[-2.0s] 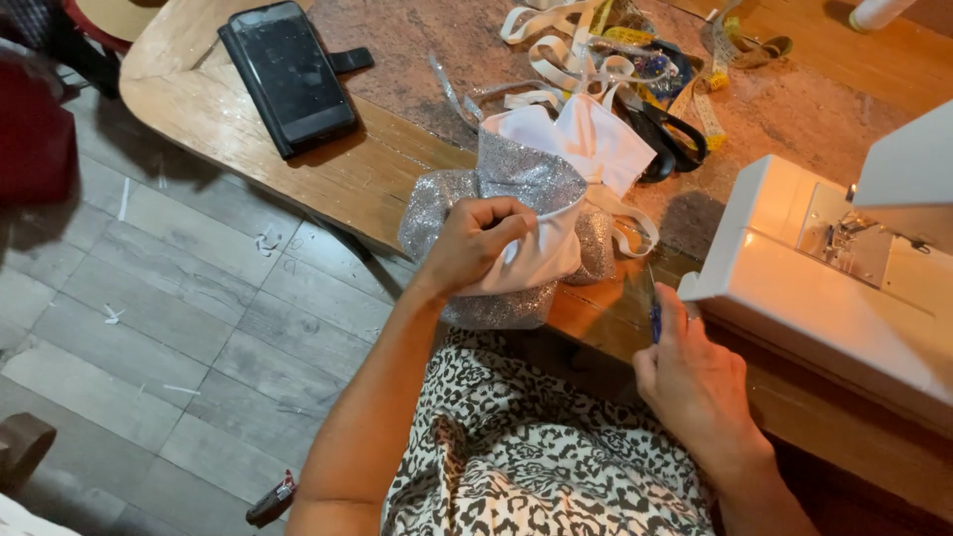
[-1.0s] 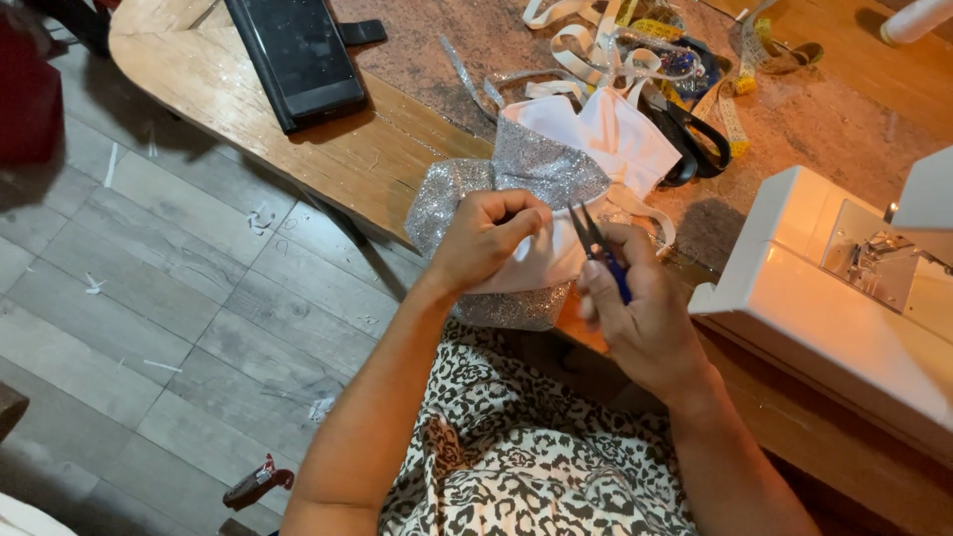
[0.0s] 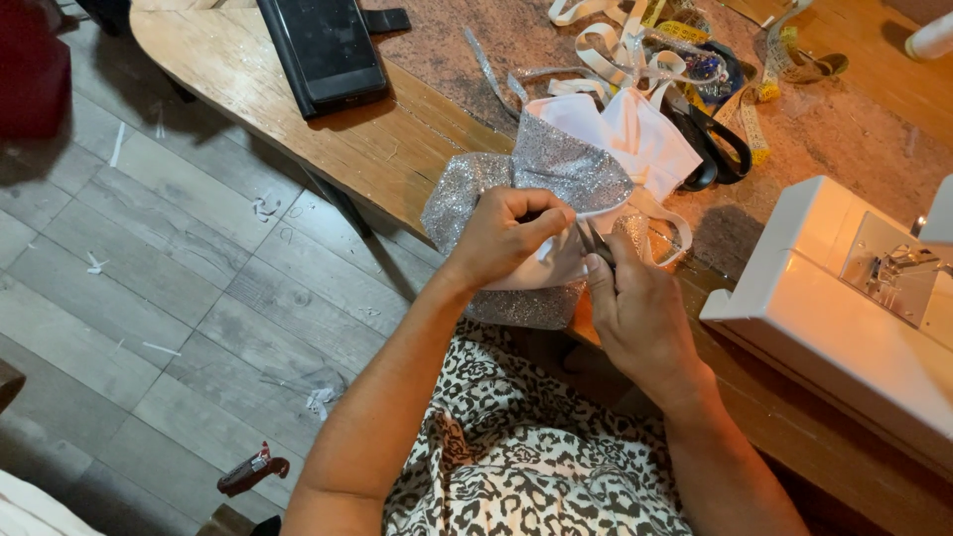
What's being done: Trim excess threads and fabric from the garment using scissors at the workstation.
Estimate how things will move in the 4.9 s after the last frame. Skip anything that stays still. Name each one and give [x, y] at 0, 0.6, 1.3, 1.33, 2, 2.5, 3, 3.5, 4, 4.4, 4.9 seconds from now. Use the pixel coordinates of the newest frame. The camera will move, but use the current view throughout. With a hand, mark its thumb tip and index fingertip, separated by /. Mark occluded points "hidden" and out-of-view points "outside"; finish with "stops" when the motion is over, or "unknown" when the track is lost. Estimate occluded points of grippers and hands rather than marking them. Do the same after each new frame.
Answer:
silver glitter and white garment: [572, 195] [572, 195] [574, 197] [574, 197] [573, 197] [572, 196] [573, 193] [569, 186] [583, 187] [580, 183] [525, 235]
blue-handled thread snips: [599, 249] [600, 249] [599, 250] [600, 250] [598, 249] [596, 248] [596, 247] [587, 234] [597, 234] [607, 230] [545, 332]
left hand: [565, 216]/[580, 229] [562, 214]/[576, 230] [564, 217]/[576, 232] [564, 216]/[577, 232] [565, 218]/[577, 233] [565, 217]/[577, 230] [560, 214]/[574, 227] [556, 206]/[569, 222] [573, 201]/[579, 223] [571, 202]/[575, 225] [517, 291]/[512, 305]
right hand: [599, 254]/[592, 260] [598, 255]/[593, 261] [596, 262]/[593, 263] [596, 261]/[593, 263] [595, 259]/[592, 264] [592, 256]/[588, 258] [594, 251]/[579, 256] [588, 247]/[580, 238] [586, 240]/[582, 241] [580, 216]/[572, 227] [525, 326]/[502, 299]

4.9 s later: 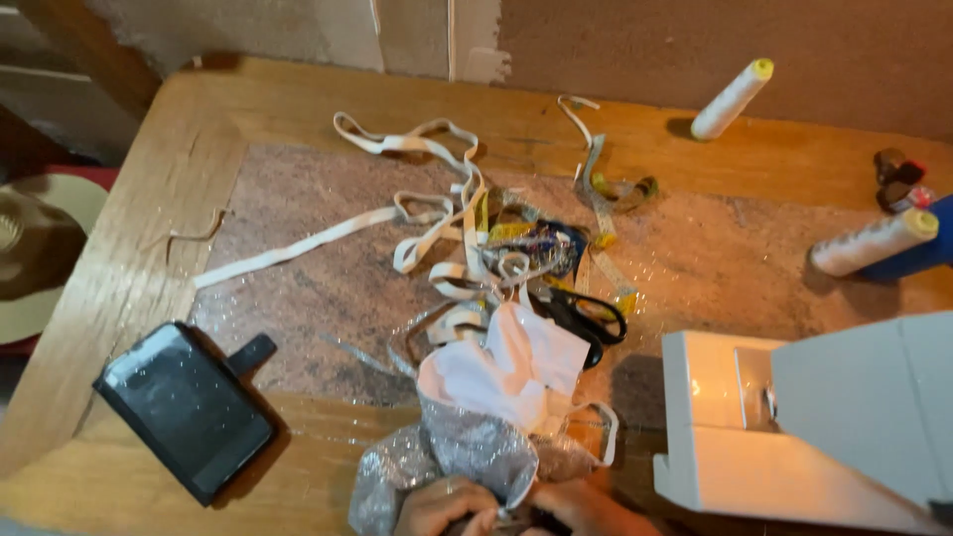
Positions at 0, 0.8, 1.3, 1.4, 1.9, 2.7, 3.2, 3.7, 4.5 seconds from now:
silver glitter and white garment: [484, 444] [460, 362] [454, 358] [458, 361] [472, 364] [466, 374] [466, 381] stops
blue-handled thread snips: [539, 521] [586, 374] [585, 87] [587, 89] [618, 93] [381, 177] [411, 201] [502, 358] [496, 447]
short thin white fabric strip: [570, 109] [570, 109] [570, 109] [570, 109] [601, 103] [385, 202] [353, 245] stops
yellow measuring tape: [603, 231] [603, 231] [603, 231] [603, 231] [624, 185] [462, 123] [443, 259] stops
left hand: [495, 509]/[498, 518] [462, 398]/[464, 417] [461, 417]/[466, 428] [464, 420]/[467, 429] [475, 431]/[480, 434] [471, 437]/[481, 444] [467, 444]/[483, 451] [463, 415]/[477, 425] [460, 418]/[476, 423]
right hand: [518, 527]/[490, 498] [563, 380]/[568, 364] [586, 103]/[592, 113] [586, 110]/[594, 120] [607, 126]/[629, 129] [369, 205]/[381, 206] [402, 209]/[394, 204] [479, 372]/[467, 359] [474, 448]/[484, 480]

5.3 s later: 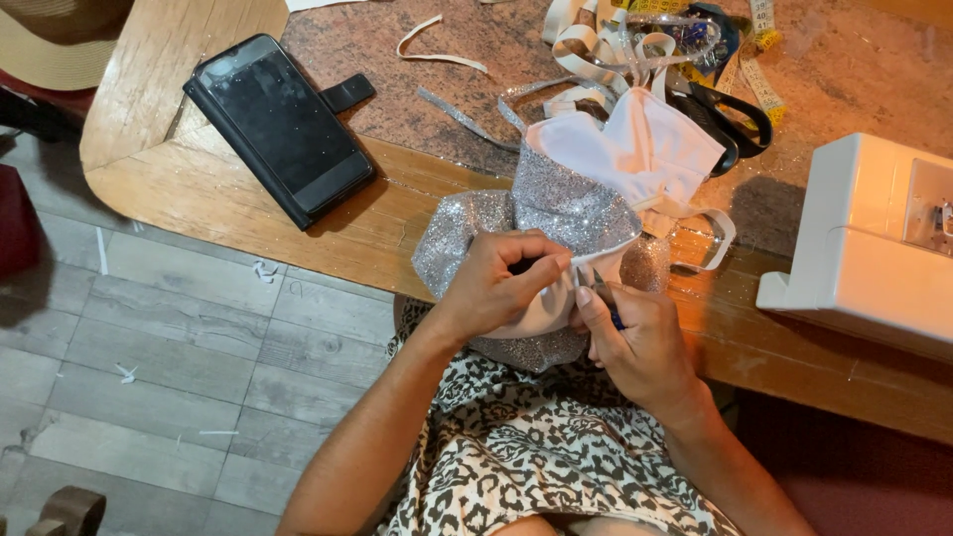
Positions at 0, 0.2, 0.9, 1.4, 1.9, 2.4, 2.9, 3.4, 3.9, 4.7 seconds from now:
blue-handled thread snips: [603, 295] [604, 294] [602, 293] [617, 296] [635, 281] [596, 287] [595, 286] [591, 285] [592, 283] [589, 276]
left hand: [563, 263]/[579, 270] [563, 263]/[578, 270] [561, 265]/[582, 270] [559, 265]/[576, 276] [551, 263]/[560, 264] stops
right hand: [582, 287]/[589, 348] [581, 286]/[589, 347] [581, 286]/[589, 347] [589, 284]/[589, 329] [611, 272]/[607, 280] [585, 290]/[580, 279] [582, 290]/[582, 281] [576, 285]/[576, 282] stops

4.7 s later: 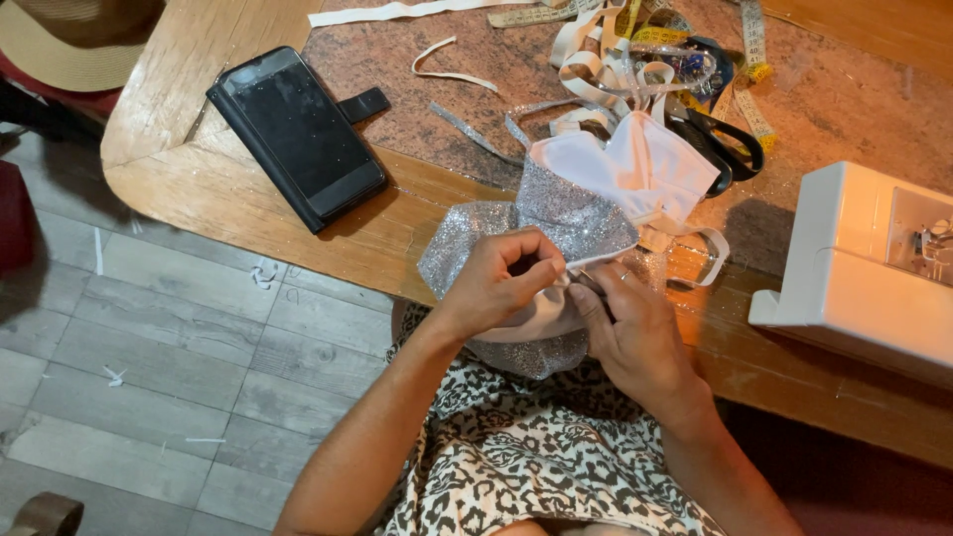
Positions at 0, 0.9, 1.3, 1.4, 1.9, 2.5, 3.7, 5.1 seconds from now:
blue-handled thread snips: [590, 286] [583, 332] [635, 276] [629, 274] [641, 267] [605, 290] stops
right hand: [580, 288]/[578, 288] [545, 325]/[562, 328] [590, 262]/[602, 232] [588, 256]/[601, 225] [599, 253]/[612, 228] [581, 289]/[587, 296] [584, 286]/[583, 298] [585, 278]/[583, 285]

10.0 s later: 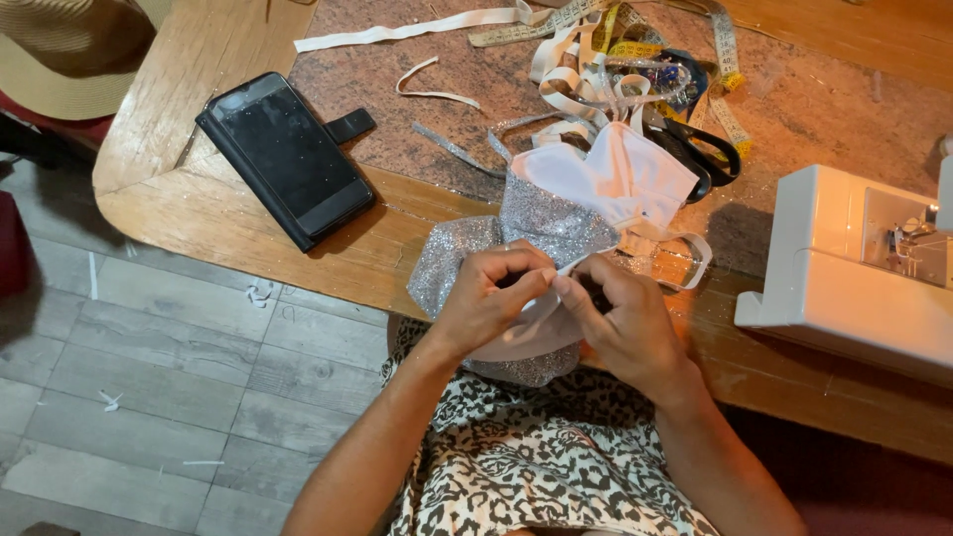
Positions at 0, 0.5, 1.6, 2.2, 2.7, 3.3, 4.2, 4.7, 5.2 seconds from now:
blue-handled thread snips: [593, 292] [593, 301] [599, 297] [580, 313] [631, 274] [662, 288] [593, 337] stops
left hand: [553, 277]/[563, 288] [551, 274]/[558, 286] [549, 283]/[552, 292] [550, 277]/[554, 284] [547, 288]/[559, 263] [543, 293]/[543, 292] [538, 304]/[540, 306] stops
right hand: [567, 273]/[563, 287] [561, 286]/[570, 304] [561, 292]/[570, 278] [540, 333]/[546, 315] [580, 283]/[585, 244] [618, 280]/[610, 256] [569, 298]/[554, 331] stops

